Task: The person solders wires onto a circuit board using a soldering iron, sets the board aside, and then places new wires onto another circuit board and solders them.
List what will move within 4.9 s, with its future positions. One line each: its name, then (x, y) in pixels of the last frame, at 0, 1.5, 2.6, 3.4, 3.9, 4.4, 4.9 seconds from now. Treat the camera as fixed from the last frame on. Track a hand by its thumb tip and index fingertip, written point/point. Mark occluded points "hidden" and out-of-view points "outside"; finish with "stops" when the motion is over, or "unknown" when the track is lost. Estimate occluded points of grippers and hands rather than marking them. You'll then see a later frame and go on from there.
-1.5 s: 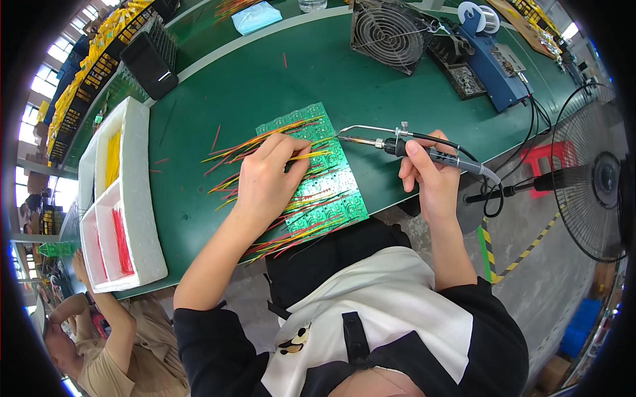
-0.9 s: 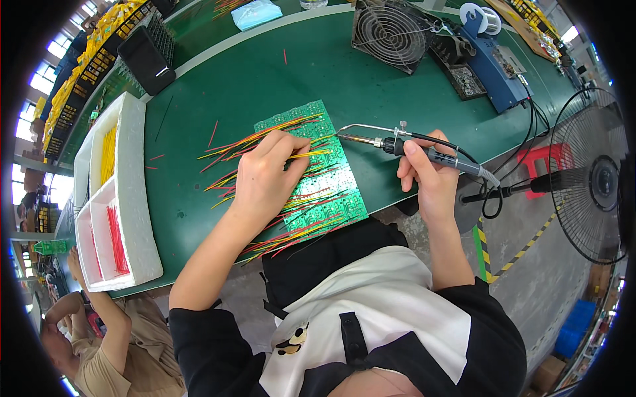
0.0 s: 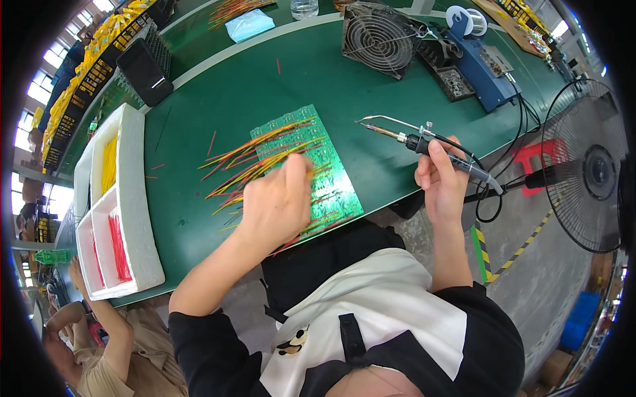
soldering iron with solder feeder: (430, 149) (401, 133) (413, 129) (427, 145) (421, 150) (409, 154) (408, 154)
green circuit board panel with wires: (306, 174) (296, 142) stops
bunch of yellow wires: (310, 173) (294, 138) (292, 141) (297, 161) (301, 161) stops
left hand: (305, 177)/(305, 173) (290, 142)/(293, 135) (291, 142)/(292, 134) (298, 159)/(298, 156) (304, 160)/(304, 154) stops
right hand: (435, 143)/(434, 148) (397, 123)/(399, 130) (416, 121)/(413, 126) (428, 137)/(428, 142) (423, 144)/(424, 148) (409, 149)/(413, 153) (408, 149)/(411, 153)

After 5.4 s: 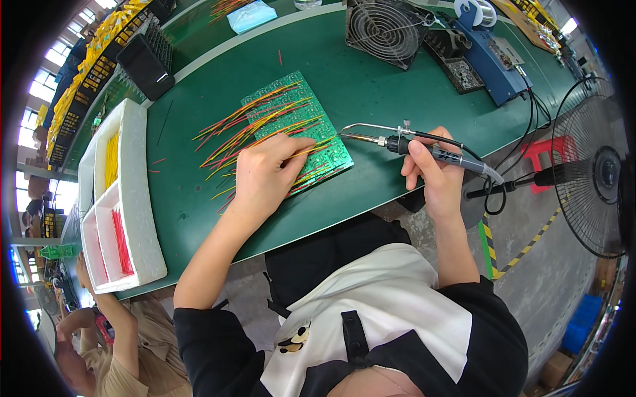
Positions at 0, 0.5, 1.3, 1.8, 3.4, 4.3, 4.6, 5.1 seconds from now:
soldering iron with solder feeder: (413, 148) (422, 140) (448, 140) (422, 148) (417, 149) (450, 112) (437, 104) (448, 107)
green circuit board panel with wires: (297, 134) (297, 134) (286, 117) (288, 138) stops
bunch of yellow wires: (305, 151) (302, 149) (312, 152) (317, 152) (320, 150) hidden hidden hidden
left hand: (305, 151)/(309, 144) (300, 150)/(304, 141) (297, 159)/(305, 150) (311, 159)/(314, 151) (312, 161)/(316, 152) (316, 173)/(302, 142) (314, 200)/(293, 164) (138, 223)/(136, 223)
right hand: (414, 141)/(416, 145) (425, 136)/(425, 139) (455, 136)/(450, 139) (424, 142)/(427, 145) (418, 139)/(423, 147) (454, 105)/(447, 111) (441, 98)/(437, 104) (455, 102)/(449, 112)

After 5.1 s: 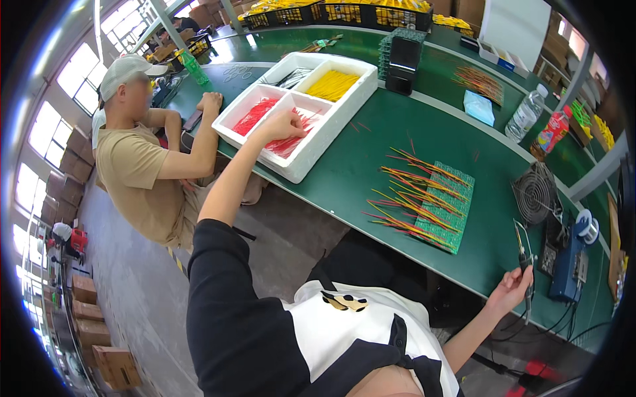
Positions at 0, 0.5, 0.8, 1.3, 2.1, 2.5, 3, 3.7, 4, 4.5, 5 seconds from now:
soldering iron with solder feeder: (526, 269) (525, 268) (525, 268) (526, 267) (524, 268) (530, 257) (530, 243) (530, 217) (534, 210) (529, 210) (530, 213)
bunch of red wires: (296, 129) (292, 112) (293, 114) (280, 99) (282, 97) (415, 108) (449, 129) (441, 125) (442, 137) (449, 156) (439, 145)
left hand: (301, 133)/(298, 131) (296, 119)/(292, 117) (298, 126)/(292, 125) (284, 97)/(285, 102) (289, 97)/(290, 99) (413, 115)/(411, 117) (454, 137)/(448, 138) (441, 128)/(439, 134) (443, 142)/(446, 144) (442, 164)/(461, 162) (435, 153)/(447, 150)
right hand: (531, 269)/(524, 272) (531, 271)/(525, 272) (532, 272)/(525, 273) (532, 270)/(525, 271) (531, 271)/(523, 273) (535, 253)/(531, 252) (534, 238)/(530, 242) (531, 210)/(529, 217) (536, 202)/(534, 208) (531, 204)/(530, 211) (530, 205)/(528, 212)

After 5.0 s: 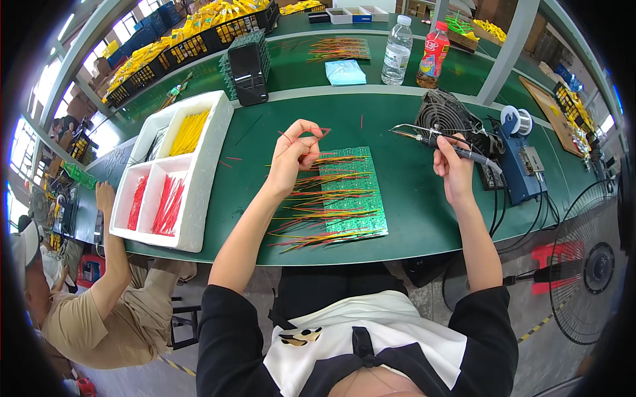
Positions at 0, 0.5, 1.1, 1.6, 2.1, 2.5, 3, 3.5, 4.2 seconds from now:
soldering iron with solder feeder: (445, 146) (445, 146) (444, 146) (436, 153) (428, 160) stops
bunch of red wires: (308, 139) (311, 157) (323, 132) (341, 142) (346, 150) (341, 149) (327, 126) (343, 136) (350, 134)
left hand: (308, 148)/(320, 138) (320, 161)/(343, 143) (317, 131)/(327, 145) (342, 139)/(343, 149) (340, 152)/(341, 148) (338, 148)/(329, 156) (325, 132)/(334, 139) (346, 144)/(341, 145) (352, 143)/(347, 141)

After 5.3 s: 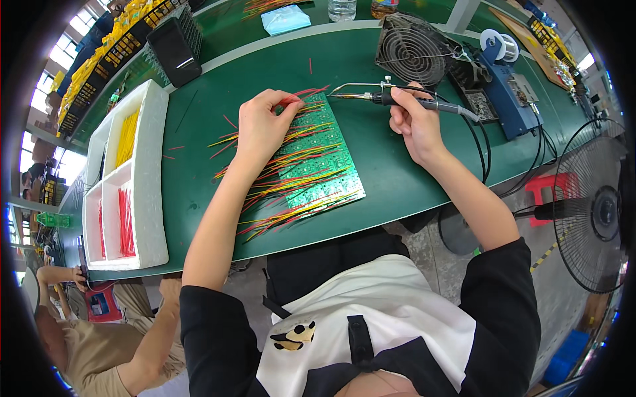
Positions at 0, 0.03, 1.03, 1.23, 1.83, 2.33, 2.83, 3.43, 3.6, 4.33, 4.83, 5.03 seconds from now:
soldering iron with solder feeder: (402, 100) (402, 100) (400, 103) (398, 103) (402, 101) (414, 109) (426, 116) (416, 121) (411, 122) (407, 124) stops
bunch of red wires: (295, 96) (295, 96) (297, 98) (297, 98) (296, 98) (287, 88) (299, 97) (297, 129) stops
left hand: (299, 104)/(295, 100) (299, 104)/(295, 100) (299, 107)/(295, 103) (299, 107)/(296, 103) (300, 105)/(295, 102) (286, 92)/(284, 92) (289, 110)/(294, 108) (297, 131)/(296, 125) stops
right hand: (393, 91)/(401, 99) (393, 91)/(401, 99) (391, 93)/(399, 100) (389, 94)/(397, 102) (395, 89)/(401, 98) (407, 99)/(414, 108) (421, 105)/(425, 115) (411, 110)/(418, 119) (407, 112)/(413, 121) (403, 115)/(408, 122) stops

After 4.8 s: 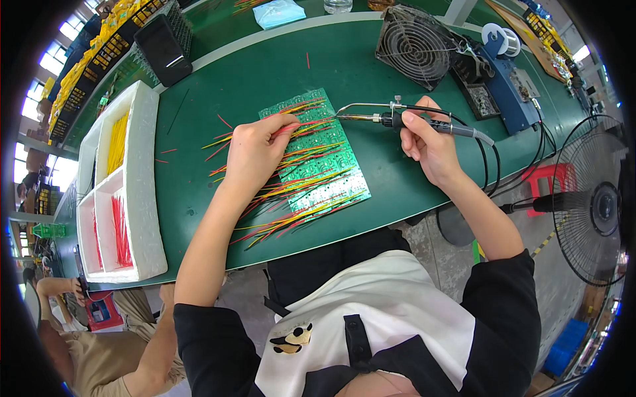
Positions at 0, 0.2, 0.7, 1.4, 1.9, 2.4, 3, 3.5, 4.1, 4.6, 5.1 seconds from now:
soldering iron with solder feeder: (412, 122) (411, 123) (427, 113) (444, 144) (433, 149) (426, 155) (422, 157) (418, 157) (416, 157) (417, 157) (429, 153)
bunch of red wires: (296, 126) (296, 126) (294, 125) (277, 115) (307, 144) (312, 144) stops
left hand: (294, 126)/(294, 121) (294, 127)/(293, 122) (294, 127)/(293, 121) (274, 117)/(271, 114) (301, 141)/(301, 138) (308, 149)/(312, 142) stops
right hand: (406, 113)/(412, 121) (406, 114)/(412, 121) (427, 103)/(431, 114) (446, 133)/(447, 144) (434, 140)/(436, 150) (426, 146)/(431, 155) (420, 151)/(427, 156) (414, 150)/(420, 155) (413, 148)/(419, 154) (414, 149)/(419, 155) (429, 145)/(431, 151)

